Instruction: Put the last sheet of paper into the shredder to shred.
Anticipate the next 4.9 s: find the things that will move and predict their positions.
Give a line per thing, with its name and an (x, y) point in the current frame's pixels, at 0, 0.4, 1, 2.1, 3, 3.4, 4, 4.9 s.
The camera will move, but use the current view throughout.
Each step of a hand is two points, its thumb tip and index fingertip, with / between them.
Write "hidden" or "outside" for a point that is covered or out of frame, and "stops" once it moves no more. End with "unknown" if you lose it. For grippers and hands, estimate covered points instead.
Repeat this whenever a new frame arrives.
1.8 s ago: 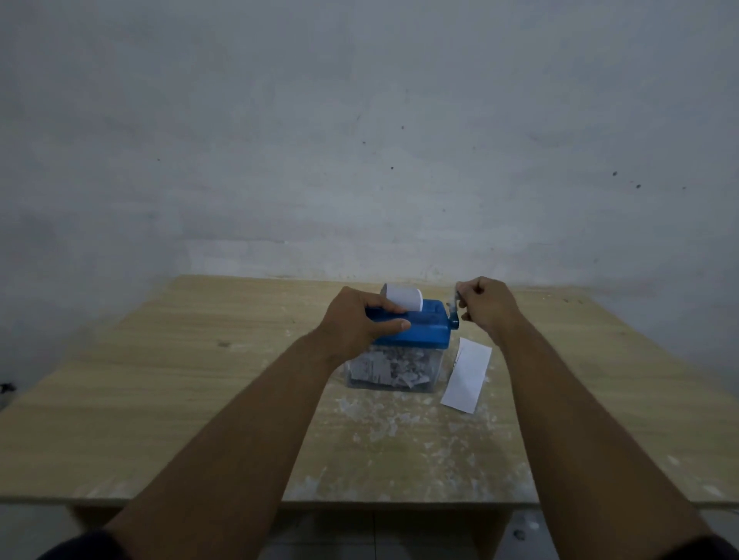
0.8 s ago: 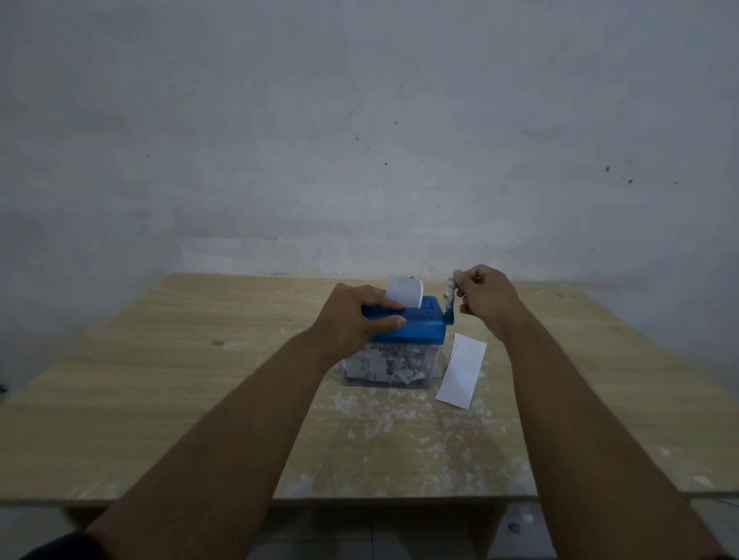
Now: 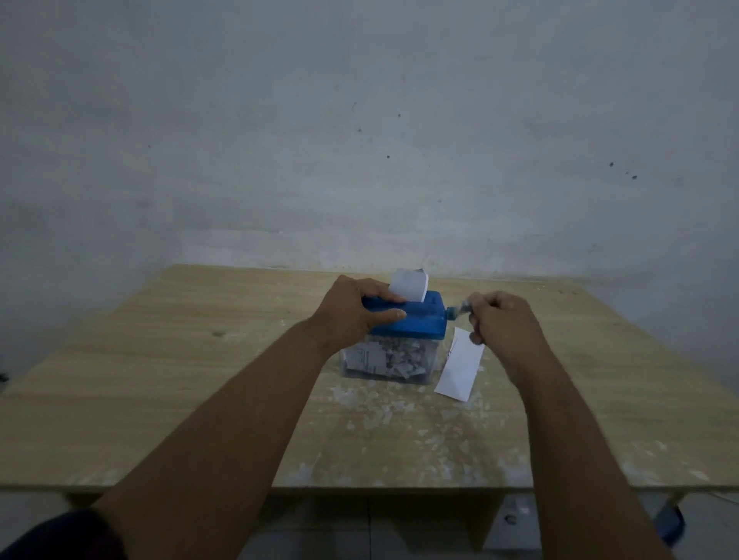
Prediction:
white paper strip: (409, 285) (410, 280) (422, 283) (422, 281) (426, 287) (424, 288) (424, 297) (424, 297)
right hand: (475, 295)/(464, 308) (451, 279)/(451, 296) (480, 305)/(468, 317) (465, 257)/(462, 280) (472, 338)/(466, 351) (468, 267)/(468, 284) (469, 341)/(463, 361) (460, 273)/(458, 294)

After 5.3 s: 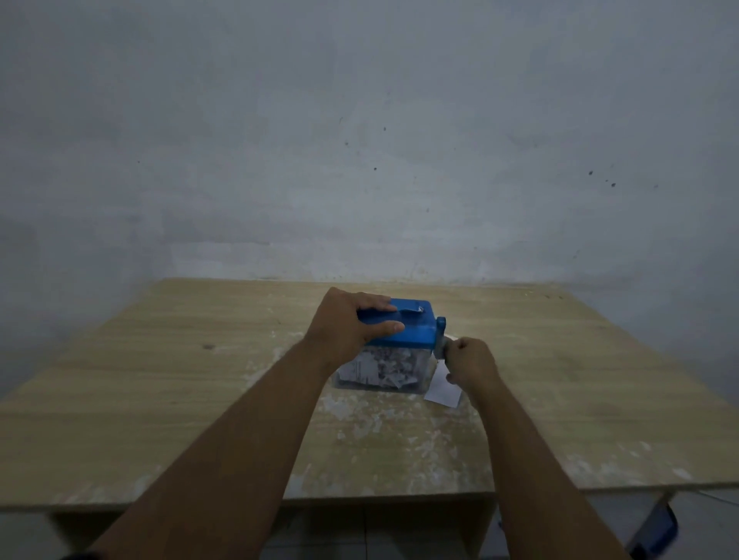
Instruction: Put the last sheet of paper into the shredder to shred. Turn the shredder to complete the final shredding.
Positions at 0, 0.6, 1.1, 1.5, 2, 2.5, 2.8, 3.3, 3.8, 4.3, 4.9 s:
white paper strip: (443, 383) (443, 383) (443, 383) (443, 383) (443, 383) (467, 384) (470, 389) (455, 402) (441, 422) (393, 339) (362, 260)
left hand: (399, 325)/(393, 307) (397, 327)/(393, 307) (400, 327)/(394, 309) (399, 327)/(394, 309) (391, 323)/(383, 305) (415, 404)/(420, 403) (410, 406)/(414, 405) (410, 402)/(420, 380) (387, 393)/(411, 390) (384, 322)/(393, 308) (358, 292)/(366, 286)
right hand: (447, 348)/(447, 364) (453, 271)/(452, 293) (455, 347)/(452, 369) (458, 272)/(450, 294) (440, 343)/(439, 357) (437, 400)/(447, 387) (455, 384)/(451, 395) (439, 400)/(428, 393) (452, 378)/(438, 378) (414, 311)/(407, 285) (400, 277)/(376, 257)

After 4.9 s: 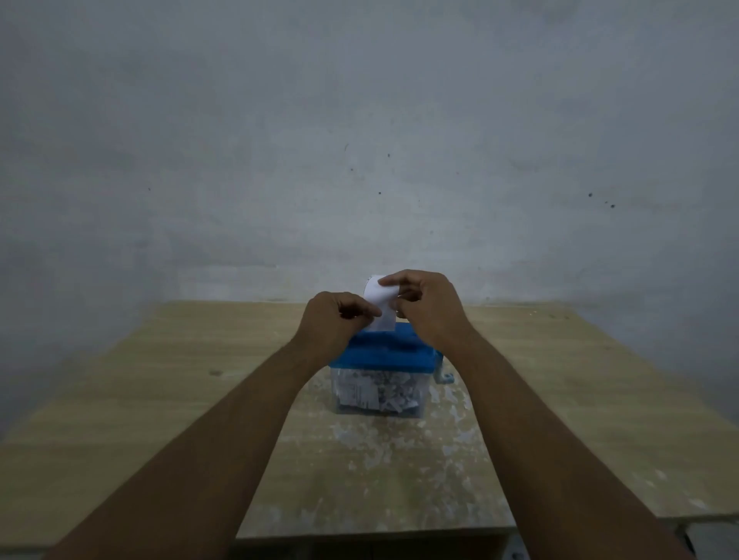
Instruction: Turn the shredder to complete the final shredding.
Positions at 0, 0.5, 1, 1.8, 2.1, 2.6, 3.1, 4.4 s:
white paper strip: (381, 303) (377, 305) (375, 317) (376, 319) (377, 320) (379, 322) (378, 319) (384, 320)
left hand: (367, 318)/(375, 313) (393, 338)/(386, 319) (392, 340)/(385, 325) (392, 341)/(387, 334) (394, 342)/(389, 336) (396, 341)/(388, 340) (395, 345)/(389, 336) (398, 348)/(390, 342)
right hand: (409, 304)/(385, 284) (400, 309)/(396, 280) (455, 370)/(448, 389) (446, 289)/(447, 310) (442, 335)/(443, 352) (461, 371)/(453, 380) (454, 299)/(450, 307) (448, 308)/(449, 321)

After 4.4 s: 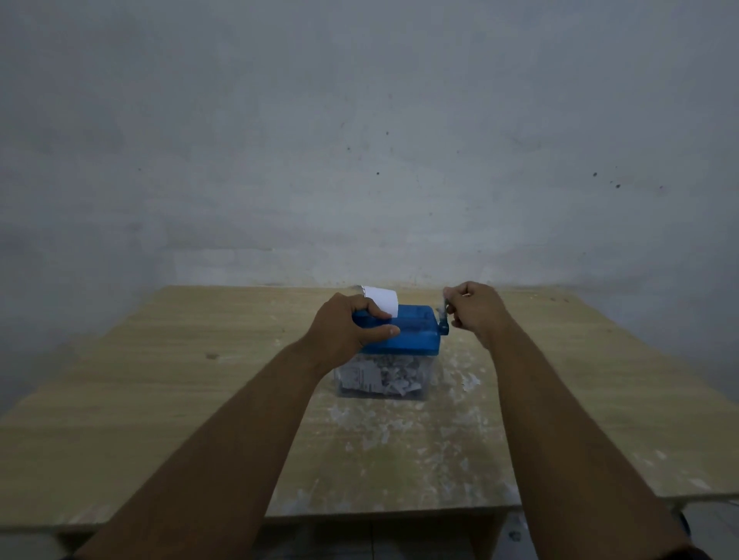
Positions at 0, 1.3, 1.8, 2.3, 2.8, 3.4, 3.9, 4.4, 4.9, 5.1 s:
white paper strip: (381, 300) (380, 289) (388, 296) (386, 284) (401, 283) (408, 303) stops
left hand: (395, 329)/(387, 324) (396, 330)/(388, 322) (394, 332)/(386, 326) (392, 316)/(386, 326) (395, 320)/(381, 307) (404, 314)/(382, 293) (403, 317)/(385, 299) (408, 320)/(385, 301) stops
right hand: (447, 290)/(448, 303) (451, 343)/(445, 355) (465, 329)/(462, 337) (450, 278)/(451, 291) (453, 346)/(448, 356) (473, 349)/(466, 359) (460, 286)/(463, 303) (475, 341)/(470, 356) (455, 299)/(461, 316) (460, 311)/(463, 329)

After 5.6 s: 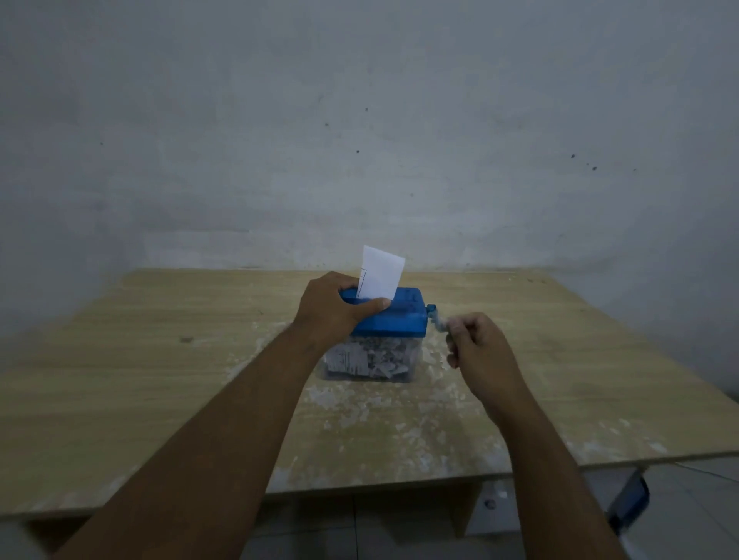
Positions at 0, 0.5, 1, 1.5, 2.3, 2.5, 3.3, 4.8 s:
left hand: (385, 297)/(361, 281) (383, 299)/(364, 284) (384, 300)/(364, 283) (385, 302)/(366, 285) (385, 301)/(368, 285) (385, 303)/(368, 285) (388, 305)/(371, 288) (389, 307)/(375, 291)
right hand: (453, 319)/(447, 329) (436, 267)/(437, 278) (435, 326)/(431, 334) (456, 281)/(451, 291) (457, 326)/(450, 345) (462, 292)/(453, 307) (450, 342)/(441, 357) (460, 274)/(453, 283)

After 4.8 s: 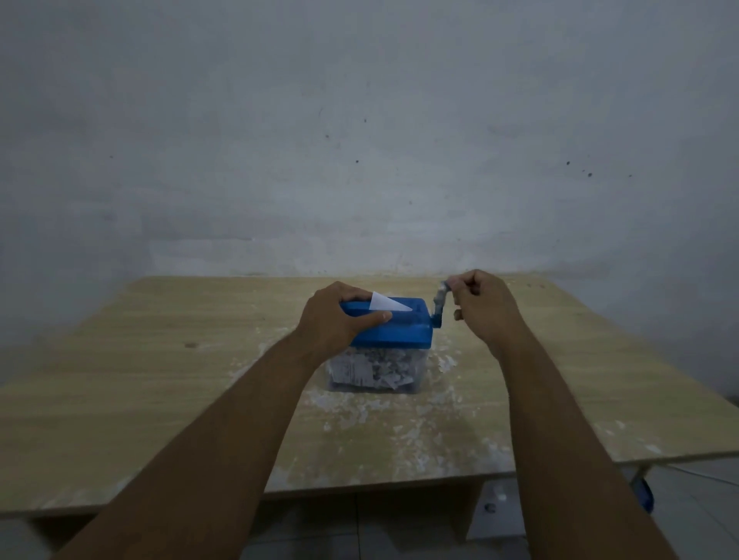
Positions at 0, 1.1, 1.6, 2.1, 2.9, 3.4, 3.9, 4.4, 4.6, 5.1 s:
right hand: (455, 279)/(448, 288) (440, 272)/(441, 294) (461, 342)/(452, 354) (444, 279)/(445, 298) (460, 280)/(454, 288) (452, 350)/(449, 369) (455, 274)/(452, 290) (454, 347)/(452, 371) (465, 307)/(461, 331) (436, 298)/(437, 320)

